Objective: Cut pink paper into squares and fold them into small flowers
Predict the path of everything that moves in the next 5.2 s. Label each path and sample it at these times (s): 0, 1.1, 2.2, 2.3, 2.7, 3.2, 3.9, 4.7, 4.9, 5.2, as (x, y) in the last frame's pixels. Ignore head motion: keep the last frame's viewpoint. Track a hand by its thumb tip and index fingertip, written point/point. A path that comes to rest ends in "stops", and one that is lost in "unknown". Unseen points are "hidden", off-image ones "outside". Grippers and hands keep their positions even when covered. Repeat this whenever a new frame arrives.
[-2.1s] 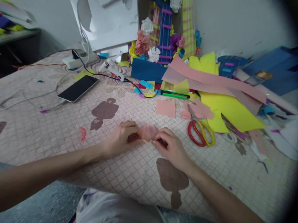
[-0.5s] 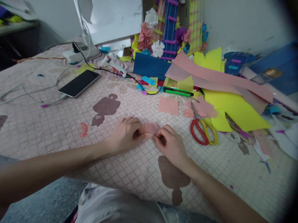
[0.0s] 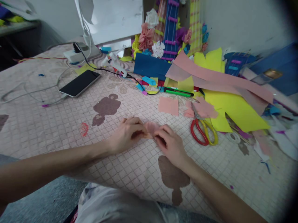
pink paper folded into a strip: (151, 129) (152, 132) (153, 124) (153, 126) (155, 130) (155, 128) stops
left hand: (142, 134)/(144, 135) (153, 123)/(156, 120) (149, 127)/(148, 123) (143, 130)/(144, 119) (148, 131)/(145, 134) (147, 129)/(148, 130) (149, 129)/(146, 130) (150, 129)/(144, 129) (148, 128)/(146, 127) (147, 127)/(150, 129)
right hand: (158, 137)/(154, 138) (171, 127)/(170, 127) (164, 132)/(159, 130) (166, 134)/(160, 133) (164, 136)/(161, 136) (163, 135)/(161, 136) (162, 133)/(162, 135) (160, 132)/(164, 136) (162, 133)/(162, 133) (163, 133)/(159, 133)

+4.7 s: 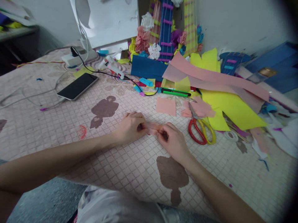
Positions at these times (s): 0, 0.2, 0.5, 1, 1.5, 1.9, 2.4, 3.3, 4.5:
pink paper folded into a strip: (152, 128) (153, 128) (153, 128) (153, 128) (152, 130) (154, 129) (156, 127) (153, 125) (163, 124)
left hand: (148, 130)/(142, 130) (146, 129)/(144, 128) (145, 128)/(148, 130) (143, 127)/(147, 120) (148, 136)/(153, 128) (147, 133)/(153, 134) (147, 124)/(148, 127) (145, 122)/(149, 118) (157, 124)/(154, 126)
right hand: (159, 133)/(162, 137) (160, 134)/(160, 133) (161, 134)/(157, 134) (162, 133)/(164, 127) (161, 137)/(157, 132) (160, 137)/(156, 133) (163, 130)/(161, 131) (162, 126)/(162, 127) (173, 121)/(169, 124)

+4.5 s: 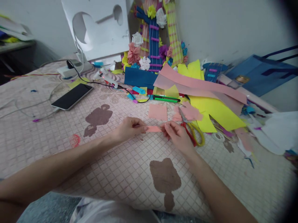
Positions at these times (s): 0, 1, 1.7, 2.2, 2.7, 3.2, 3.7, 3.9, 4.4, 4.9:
pink paper folded into a strip: (154, 129) (160, 128) (172, 114) (185, 112) (182, 114) (176, 117) stops
pink paper square: (158, 111) (158, 111) (158, 111) (158, 111) (158, 111) (158, 111) (161, 111) (164, 115) (154, 131) (152, 134)
left hand: (149, 129)/(146, 131) (153, 131)/(148, 132) (165, 113)/(161, 117) (183, 114)/(181, 118) (183, 116)/(179, 119) (160, 107)/(161, 105) (151, 113)/(151, 115) (152, 118)/(151, 120) (143, 134)/(144, 136) (142, 141)/(147, 142)
right hand: (163, 126)/(160, 129) (165, 129)/(166, 130) (186, 127)/(190, 123) (187, 129)/(193, 123) (194, 127)/(200, 120) (188, 127)/(192, 123) (177, 127)/(176, 126) (170, 129)/(169, 120) (158, 139)/(154, 139) (162, 136)/(156, 122)

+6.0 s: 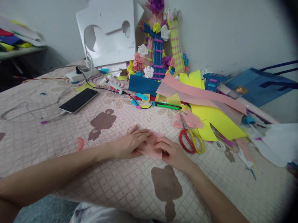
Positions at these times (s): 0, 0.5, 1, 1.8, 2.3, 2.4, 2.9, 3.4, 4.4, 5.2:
pink paper square: (152, 146) (152, 142) (152, 145) (152, 141) stops
left hand: (141, 151)/(151, 140) (143, 146)/(148, 146) (143, 147)/(145, 148) (147, 146)/(148, 148) (150, 146)/(150, 145) (149, 146)/(151, 144) (146, 145)/(151, 144) (148, 146)/(151, 144) (149, 146)/(150, 143) (149, 147)/(152, 143)
right hand: (163, 152)/(155, 151) (162, 149)/(156, 148) (164, 154)/(157, 153) (159, 149)/(159, 152) (157, 148)/(159, 150) (157, 148)/(159, 150) (156, 147)/(159, 149) (156, 148)/(158, 150) (158, 152)/(158, 153) (158, 148)/(158, 150)

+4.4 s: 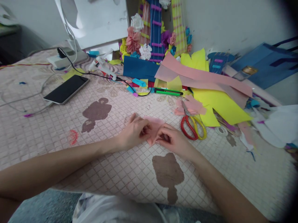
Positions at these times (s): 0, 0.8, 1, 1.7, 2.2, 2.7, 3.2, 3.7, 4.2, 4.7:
left hand: (148, 135)/(149, 132) (148, 136)/(152, 132) (147, 136)/(150, 131) (147, 136)/(150, 132) (147, 136)/(149, 134) (150, 140)/(150, 138) (150, 154)/(151, 136) (150, 138)/(148, 132) (155, 147)/(159, 147) (153, 141)/(155, 142)
right hand: (158, 140)/(159, 141) (158, 137)/(159, 139) (159, 136)/(159, 138) (157, 136)/(158, 138) (157, 136)/(157, 136) (156, 139)/(156, 138) (151, 146)/(156, 138) (151, 141)/(156, 135) (154, 142)/(155, 133) (166, 134)/(166, 130)

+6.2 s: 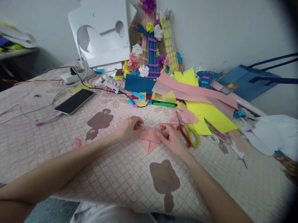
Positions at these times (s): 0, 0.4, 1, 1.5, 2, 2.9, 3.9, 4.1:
pink paper square: (150, 138) (151, 139) (152, 134) (145, 137) (143, 136) (148, 136) stops
left hand: (142, 129)/(142, 125) (144, 130)/(144, 123) (147, 137)/(146, 136) (143, 129)/(141, 130) (143, 126)/(142, 126) (140, 130)/(145, 131) (137, 142)/(141, 144) (139, 142)/(142, 144)
right hand: (160, 134)/(159, 126) (158, 134)/(159, 134) (165, 128)/(161, 124) (155, 138)/(154, 131) (158, 145)/(151, 137) (164, 139)/(158, 135) (157, 146)/(155, 145) (158, 146)/(156, 146)

